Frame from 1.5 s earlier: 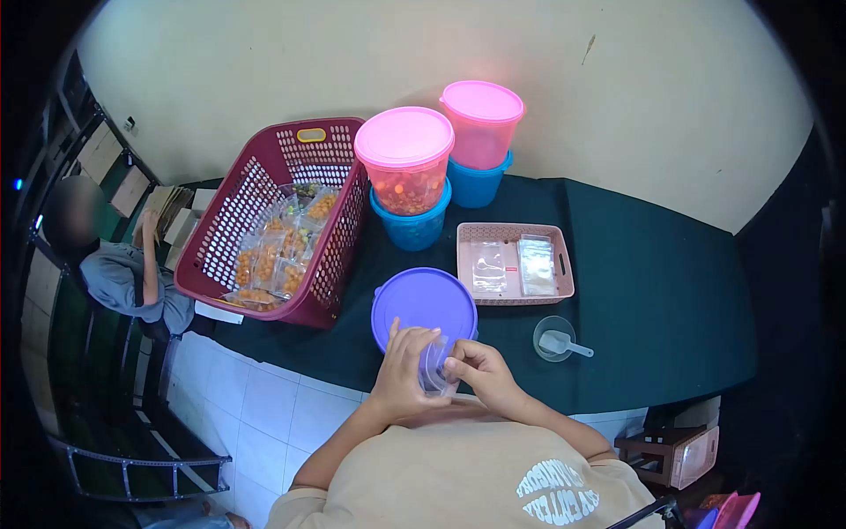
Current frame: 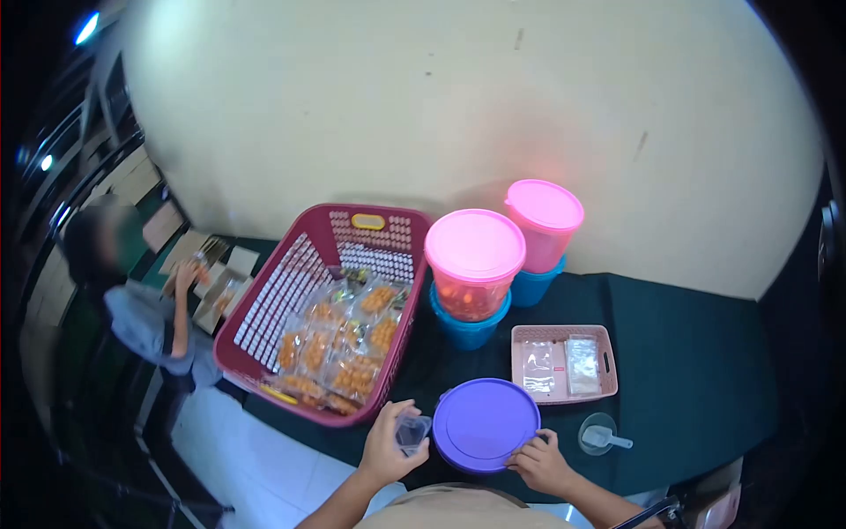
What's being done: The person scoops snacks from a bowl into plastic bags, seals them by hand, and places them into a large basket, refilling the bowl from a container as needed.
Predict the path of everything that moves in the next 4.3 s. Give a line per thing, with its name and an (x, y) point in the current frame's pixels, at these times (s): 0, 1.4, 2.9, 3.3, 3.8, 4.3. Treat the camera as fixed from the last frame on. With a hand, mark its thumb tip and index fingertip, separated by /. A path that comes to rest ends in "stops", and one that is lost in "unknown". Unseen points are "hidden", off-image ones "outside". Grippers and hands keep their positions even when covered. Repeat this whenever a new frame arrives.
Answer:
clear zip bag: (411, 432) (381, 409) (436, 438) (467, 454) (450, 454) (446, 456)
round purple lid: (486, 423) (476, 239) stops
translucent plastic scoop: (604, 438) (604, 438) (555, 433) (511, 428) (514, 431) (521, 437)
purple snack bowl: (485, 435) (485, 435) (485, 435) (507, 425) (488, 433) (488, 433)
left hand: (427, 444)/(410, 404) (379, 417)/(377, 365) (450, 447)/(434, 424) (478, 466)/(468, 435) (463, 466)/(448, 436) (457, 468)/(438, 436)
right hand: (513, 467)/(510, 462) (626, 448)/(648, 441) (581, 441)/(586, 439) (523, 443)/(534, 440) (536, 433)/(541, 437) (548, 432)/(555, 436)

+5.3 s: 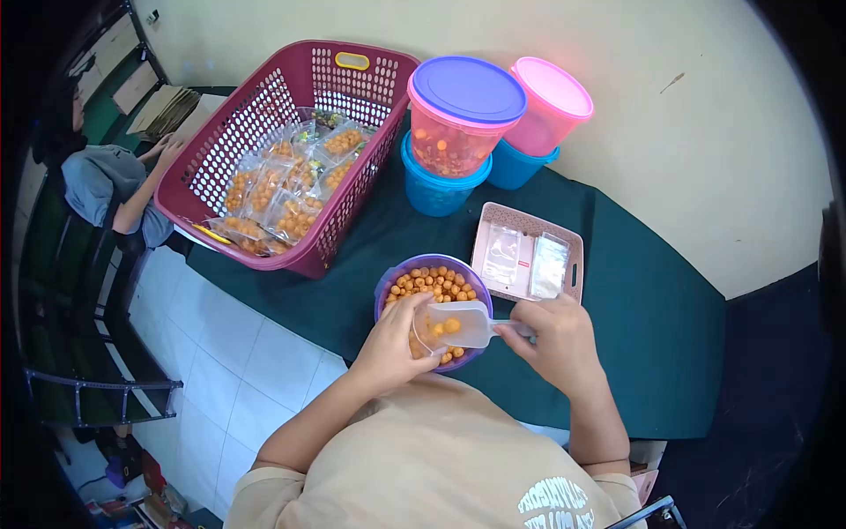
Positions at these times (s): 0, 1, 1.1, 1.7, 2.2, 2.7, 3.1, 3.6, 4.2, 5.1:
clear zip bag: (423, 336) (373, 309) (371, 308) (371, 301) (385, 310) (401, 326) (402, 319) (394, 320) (362, 316) (396, 293)
translucent plastic scoop: (469, 325) (431, 320) (424, 318) (443, 321) (476, 344) (481, 338) (450, 330) (428, 315) (397, 297) (464, 272)
left hand: (439, 353)/(429, 295) (390, 323)/(376, 290) (388, 325)/(375, 291) (379, 321)/(376, 272) (389, 326)/(392, 280) (407, 344)/(407, 298) (408, 343)/(420, 292) (405, 338)/(422, 287) (395, 330)/(442, 311) (387, 319)/(409, 273)
right hand: (502, 328)/(522, 326) (448, 322)/(454, 328) (439, 320)/(445, 325) (464, 322)/(466, 329) (497, 350)/(502, 356) (510, 342)/(513, 348) (483, 335)/(491, 339) (460, 317)/(477, 319) (414, 312)/(427, 300) (491, 288)/(518, 290)

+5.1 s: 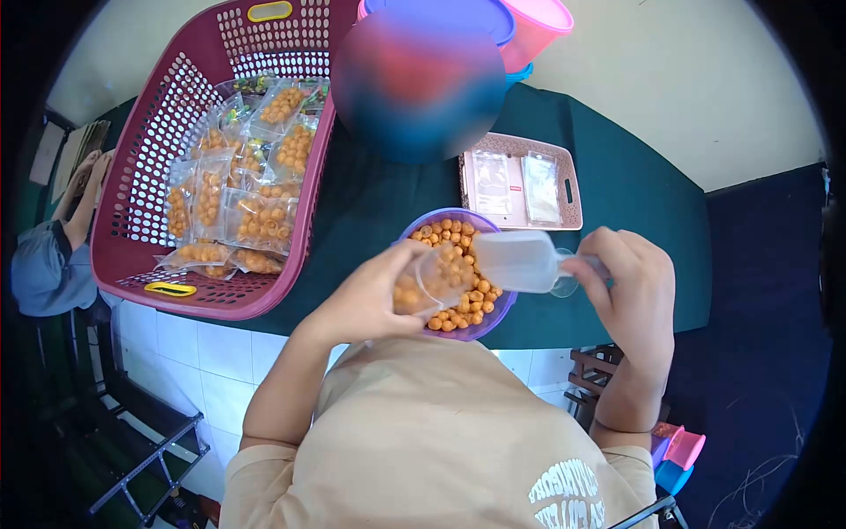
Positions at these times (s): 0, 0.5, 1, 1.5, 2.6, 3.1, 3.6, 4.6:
clear zip bag: (423, 286) (390, 279) (390, 278) (390, 279) (403, 286) (403, 281) (378, 287) (353, 295)
translucent plastic scoop: (526, 263) (457, 258) (492, 267) (458, 281) (479, 292) (558, 264) (582, 288) (573, 287)
left hand: (423, 321)/(429, 256) (400, 307)/(387, 260) (401, 306)/(387, 259) (402, 307)/(385, 259) (412, 317)/(413, 259) (412, 313)/(420, 246) (324, 242)/(388, 219) (347, 287)/(339, 247)
right hand: (558, 274)/(591, 272) (485, 293)/(480, 281) (515, 287)/(517, 282) (478, 300)/(478, 295) (515, 293)/(518, 294) (592, 296)/(606, 285) (596, 296)/(596, 299) (504, 270)/(499, 277)

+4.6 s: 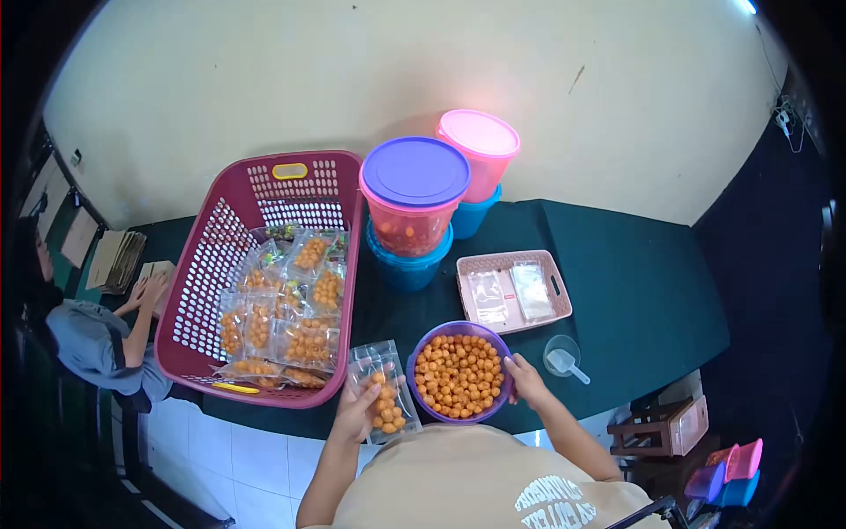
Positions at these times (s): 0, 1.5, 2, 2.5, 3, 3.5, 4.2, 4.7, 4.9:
clear zip bag: (383, 393) (364, 387) (370, 383) (373, 382) (375, 379) (376, 380) (376, 380) (392, 376) (424, 381)
round purple lid: (416, 171) (440, 352) (437, 354) (427, 344) (431, 349) (436, 350) (438, 362) (436, 353) (440, 347)
purple snack bowl: (459, 373) (436, 357) stops
left hand: (379, 386)/(370, 360) (369, 397)/(347, 358) (369, 389)/(353, 352) (360, 386)/(355, 353) (357, 382)/(355, 350) (356, 382)/(355, 350) (358, 380)/(353, 350) (381, 381)/(384, 354) (415, 383)/(423, 369)
right hand: (502, 362)/(501, 369) (493, 388)/(483, 384) (477, 371)/(483, 361) (472, 370)/(474, 363) (480, 367)/(476, 360) (491, 369)/(487, 364) (486, 363)/(484, 359) (485, 350)/(488, 336) (456, 391)/(455, 362)

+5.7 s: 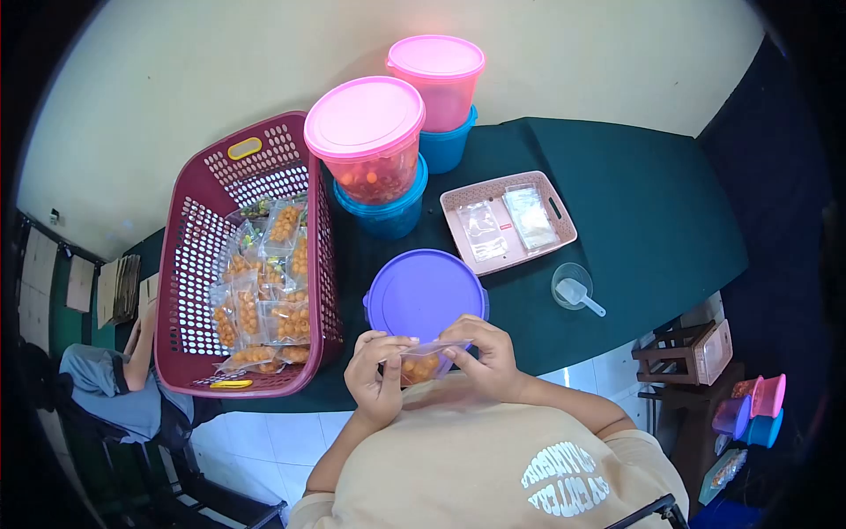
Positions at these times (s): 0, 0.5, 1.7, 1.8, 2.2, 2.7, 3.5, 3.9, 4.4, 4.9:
clear zip bag: (422, 361) (422, 369) (438, 359) (439, 360) (449, 360) (453, 359) (430, 343) (442, 371) (458, 412) (463, 358)
left hand: (400, 355)/(404, 349) (410, 356)/(404, 356) (428, 357)/(425, 353) (431, 359)/(427, 353) (436, 360)/(433, 352) (434, 363)/(430, 358) (432, 357)/(433, 348) (452, 375)/(446, 372) (409, 408)/(427, 409) (401, 411)/(420, 361)
right hand: (443, 353)/(441, 344) (443, 356)/(440, 351) (433, 353)/(434, 346) (435, 351)/(436, 344) (446, 337)/(447, 333) (460, 323)/(462, 320) (450, 352)/(451, 337) (466, 363)/(466, 356) (506, 389)/(495, 371) (485, 379)/(466, 357)

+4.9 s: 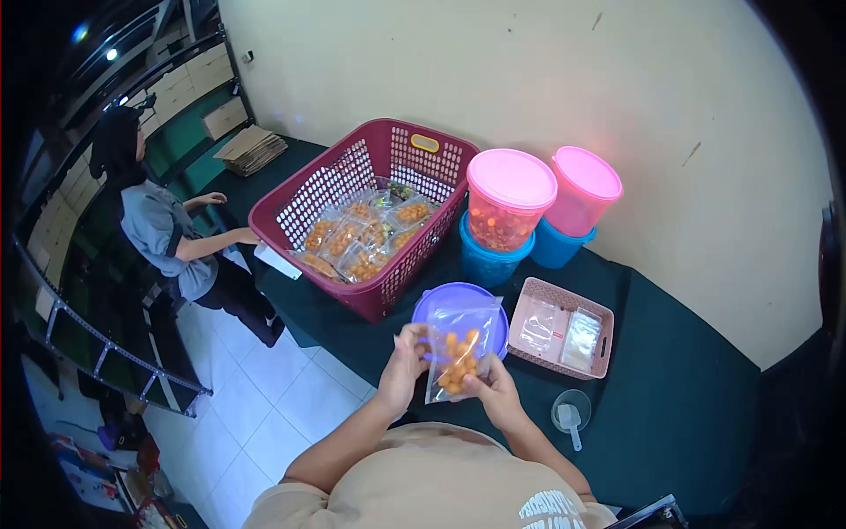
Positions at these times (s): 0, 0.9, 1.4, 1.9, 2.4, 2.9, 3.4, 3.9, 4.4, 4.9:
clear zip bag: (460, 350) (456, 378) (451, 356) (419, 275) (372, 176) (385, 224) (377, 224) (375, 216) (373, 208) (371, 198)
left hand: (398, 335)/(433, 330) (451, 373)/(453, 367) (443, 380)/(441, 368) (387, 292)/(396, 279) (355, 170)/(369, 174) (354, 204)/(371, 195) (356, 214)/(373, 196) (352, 189)/(361, 175) (347, 172)/(349, 171) (338, 154)/(339, 154)
right hand: (461, 381)/(461, 360) (463, 379)/(455, 377) (442, 395)/(442, 383) (400, 306)/(406, 291) (391, 167)/(382, 172) (386, 218)/(403, 207) (367, 226)/(380, 217) (385, 216)/(384, 207) (389, 209)/(393, 209) (324, 243)/(326, 232)

